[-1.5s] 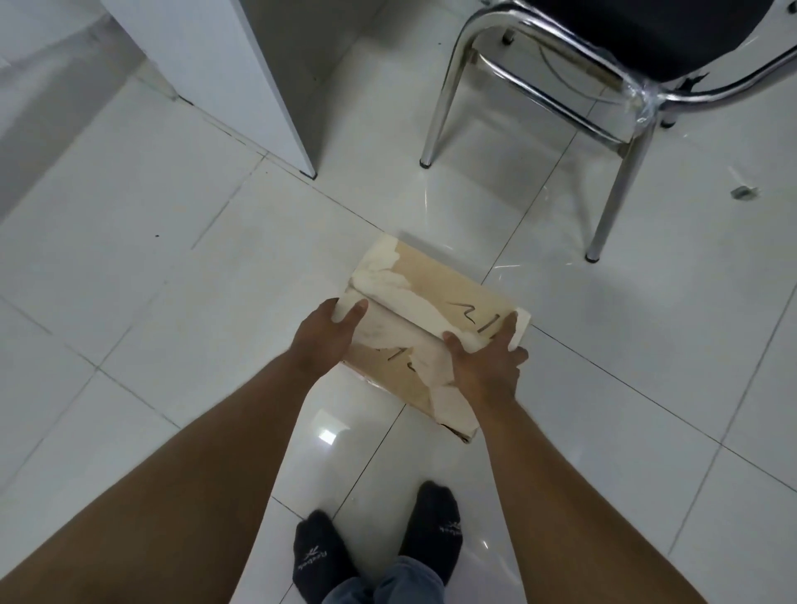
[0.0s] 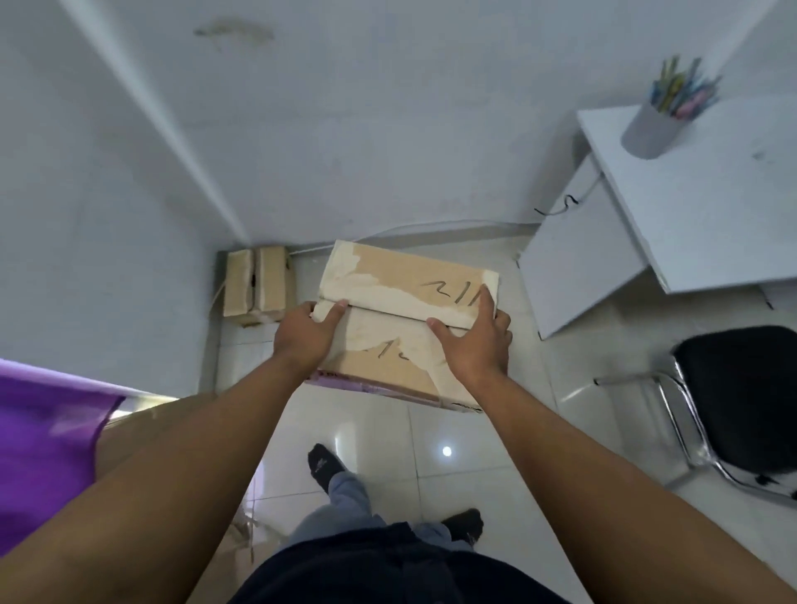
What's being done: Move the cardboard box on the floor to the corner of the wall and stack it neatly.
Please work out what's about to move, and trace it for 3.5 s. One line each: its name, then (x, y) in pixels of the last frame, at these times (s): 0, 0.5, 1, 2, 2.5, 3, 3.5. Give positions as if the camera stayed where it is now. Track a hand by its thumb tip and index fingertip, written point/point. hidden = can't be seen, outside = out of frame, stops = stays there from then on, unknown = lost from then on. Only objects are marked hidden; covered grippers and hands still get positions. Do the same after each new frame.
cardboard box with torn top and black marker writing: (402, 324) (243, 275) (194, 225) (169, 199) (210, 243) (227, 260) (232, 261)
left hand: (346, 298)/(330, 310) (173, 263)/(173, 285) (132, 232)/(130, 264) (127, 217)/(142, 243) (187, 263)/(198, 277) (213, 289)/(222, 296) (206, 278)/(193, 280)
right hand: (430, 319)/(484, 288) (275, 259)/(321, 222) (214, 204)/(248, 173) (186, 172)/(201, 142) (216, 223)/(216, 200) (231, 240)/(226, 222) (252, 255)/(275, 247)

